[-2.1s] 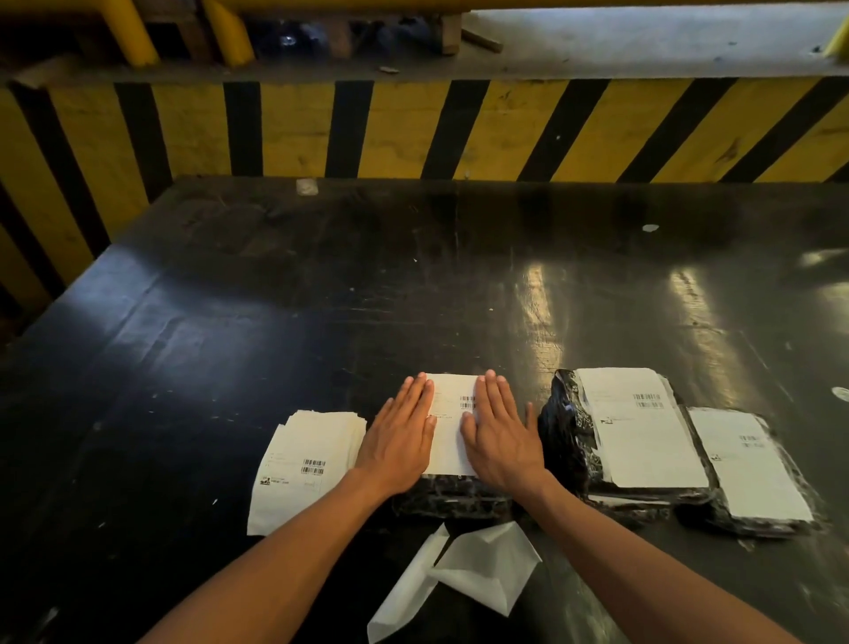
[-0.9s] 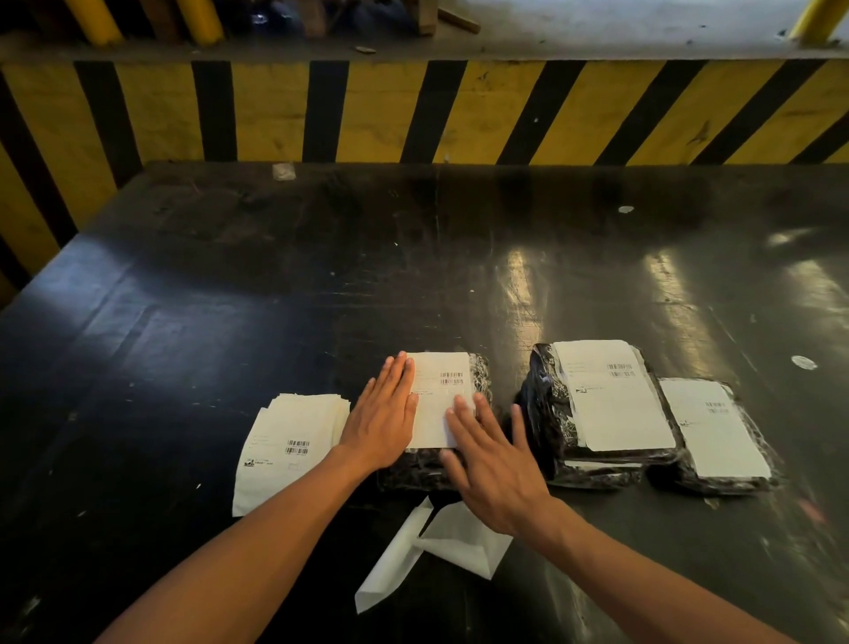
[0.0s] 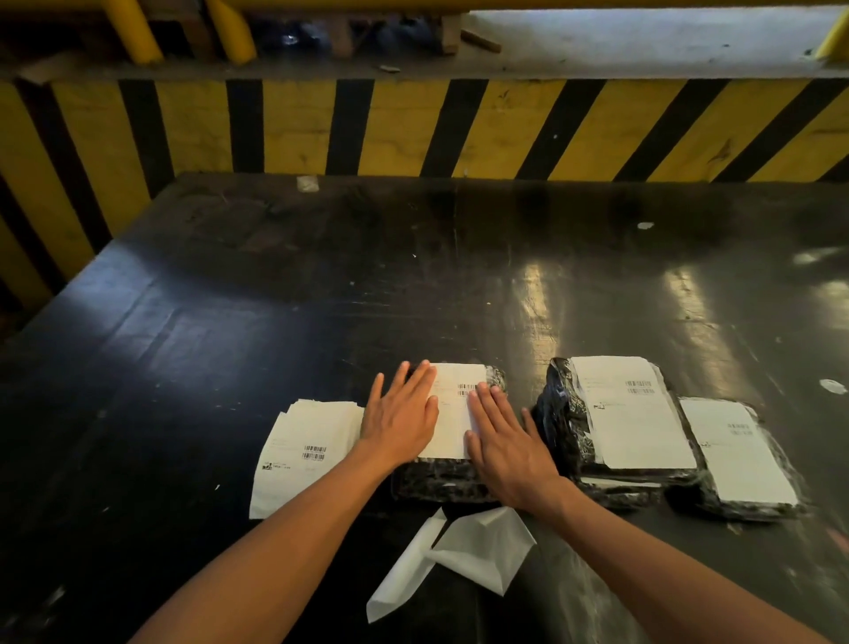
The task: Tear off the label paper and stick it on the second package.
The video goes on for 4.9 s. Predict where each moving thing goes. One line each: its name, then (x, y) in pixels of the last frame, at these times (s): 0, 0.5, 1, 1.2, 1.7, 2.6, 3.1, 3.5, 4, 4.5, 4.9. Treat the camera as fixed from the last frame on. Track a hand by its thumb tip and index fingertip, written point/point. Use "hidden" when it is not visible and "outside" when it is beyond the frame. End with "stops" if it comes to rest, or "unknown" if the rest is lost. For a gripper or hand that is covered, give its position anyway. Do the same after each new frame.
black plastic-wrapped package: (452, 422) (452, 422) (452, 422) (452, 422) (452, 422) (452, 422) (450, 405) (450, 394) (510, 344) (749, 380) (743, 434)
left hand: (434, 395)/(431, 362) (429, 414)/(431, 383) (421, 447)/(425, 411) (435, 456)/(436, 417) (441, 479)/(445, 442) (442, 413)/(426, 374) (436, 395)/(426, 365) (434, 381)/(425, 354) (503, 331)/(481, 296) (760, 375)/(721, 329) (760, 433)/(713, 383)
right hand: (469, 428)/(473, 389) (469, 429)/(474, 390) (470, 430)/(474, 390) (469, 429)/(475, 390) (469, 430)/(475, 390) (464, 414)/(480, 375) (460, 391)/(478, 358) (462, 377)/(478, 350) (527, 327)/(544, 287) (789, 373)/(793, 332) (777, 423)/(770, 385)

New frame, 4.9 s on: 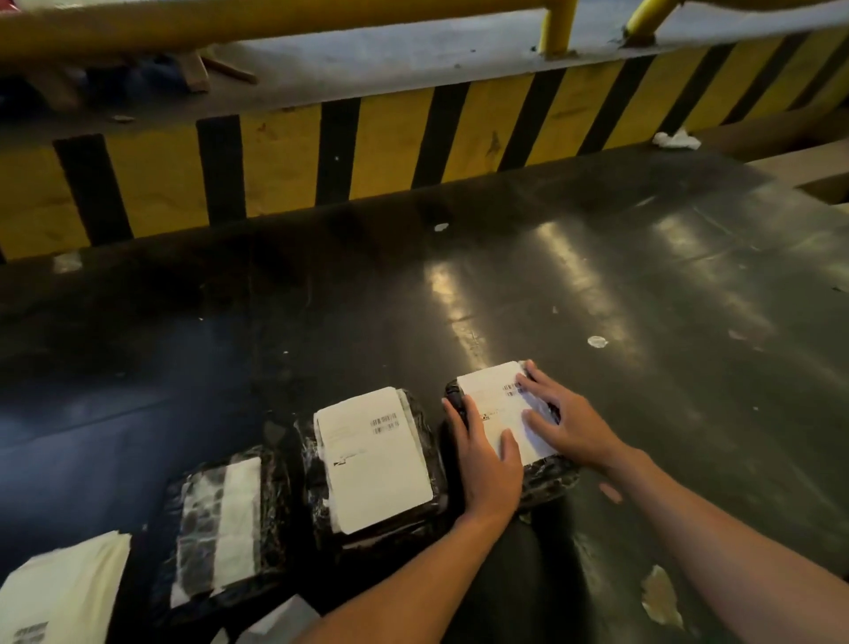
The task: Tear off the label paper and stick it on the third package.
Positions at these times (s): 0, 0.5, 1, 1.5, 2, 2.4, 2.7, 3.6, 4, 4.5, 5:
white barcode shipping label: (60, 600) (60, 600) (60, 600) (60, 600) (60, 600) outside (14, 637) (165, 546) (185, 537) (151, 492) (85, 480)
translucent label backing paper: hidden hidden hidden hidden hidden hidden hidden hidden hidden (235, 452) (260, 416)
left hand: (508, 428)/(465, 390) (509, 442)/(465, 401) (416, 391)/(426, 364) (83, 562)/(75, 537) outside outside outside (143, 505)/(142, 505) (141, 502)/(150, 500) (69, 515)/(80, 516) outside
right hand: (522, 412)/(516, 374) (520, 417)/(511, 380) (449, 379)/(447, 359) (192, 518)/(193, 468) (219, 564)/(217, 503) (217, 565)/(214, 505) (201, 553)/(210, 510) (151, 507)/(145, 507) (158, 508)/(147, 511) (244, 465)/(232, 472) (297, 402)/(290, 416)

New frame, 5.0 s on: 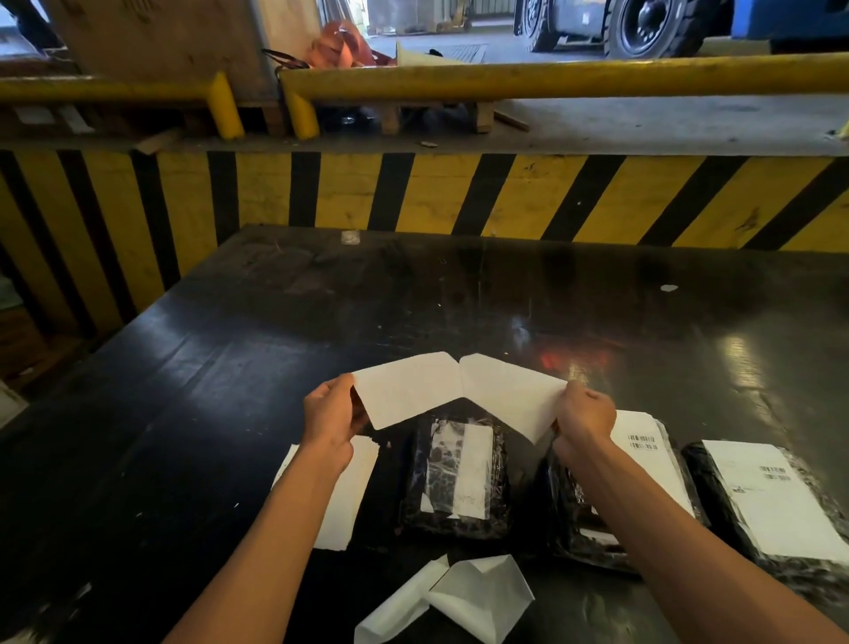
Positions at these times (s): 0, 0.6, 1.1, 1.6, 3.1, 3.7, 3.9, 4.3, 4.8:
white barcode shipping label: (407, 386) (390, 378) (419, 402) (445, 394) (455, 458) stops
translucent label backing paper: (512, 393) (470, 453) (489, 582) (485, 587) stops
left hand: (355, 376)/(355, 378) (359, 363)/(360, 363) (380, 384)/(383, 385) (408, 384)/(413, 384) (429, 444)/(431, 427) (430, 453)/(430, 434) (434, 464)/(432, 435) (430, 492)/(426, 445) (447, 452)/(441, 415)
right hand: (567, 391)/(570, 399) (477, 427)/(471, 425) (462, 534)/(454, 534) (467, 438)/(466, 405) (477, 453)/(472, 428) (472, 464)/(470, 429) (464, 480)/(466, 438) (470, 489)/(490, 449) (466, 441)/(474, 413)

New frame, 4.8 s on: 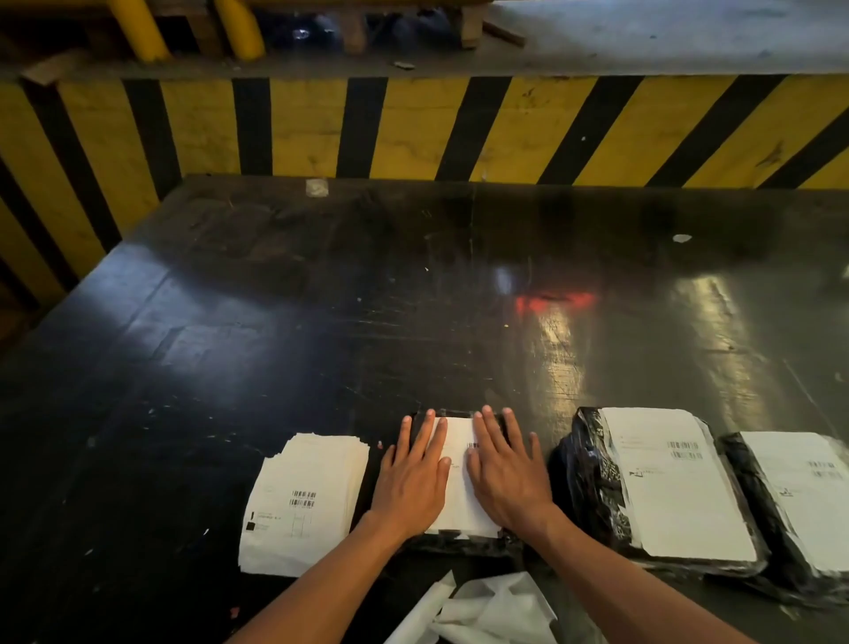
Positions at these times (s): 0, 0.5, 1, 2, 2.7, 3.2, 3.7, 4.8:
left hand: (450, 457)/(440, 413) (449, 460)/(440, 416) (450, 460)/(441, 417) (448, 459)/(440, 418) (465, 469)/(456, 425) (471, 498)/(460, 450) (470, 524)/(459, 474) (441, 492)/(424, 444)
right hand: (472, 446)/(478, 409) (472, 482)/(481, 436) (481, 511)/(483, 458) (489, 571)/(492, 507) (480, 537)/(488, 480) (481, 540)/(488, 481) (482, 541)/(488, 482) (489, 495)/(498, 451)

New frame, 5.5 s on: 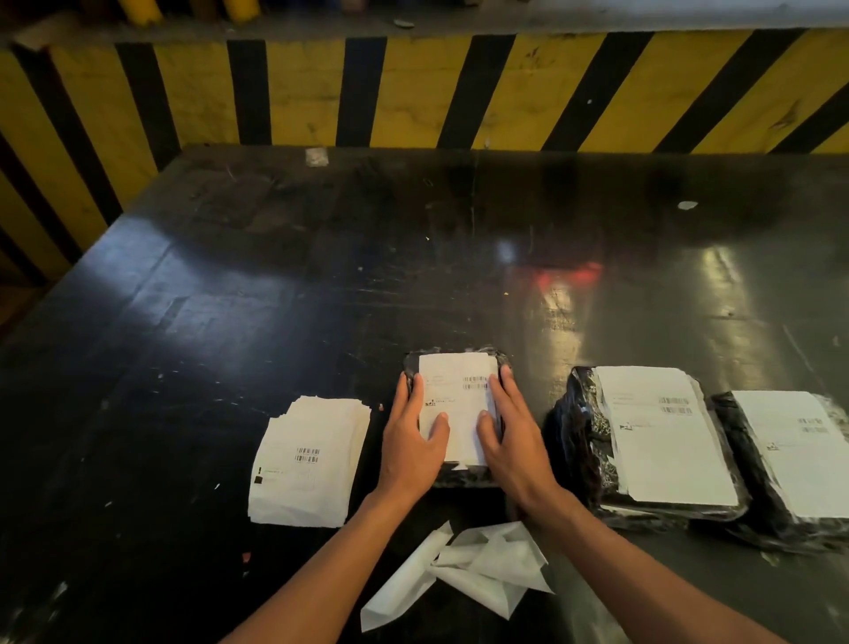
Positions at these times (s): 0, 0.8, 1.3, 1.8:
black plastic-wrapped package: (456, 416) (842, 361) (847, 435) (840, 444)
white barcode shipping label: (456, 408) outside outside outside
left hand: (442, 411)/(413, 368) (828, 372)/(758, 306) (833, 444)/(769, 382) (816, 455)/(782, 395)
right hand: (481, 412)/(496, 371) outside outside outside

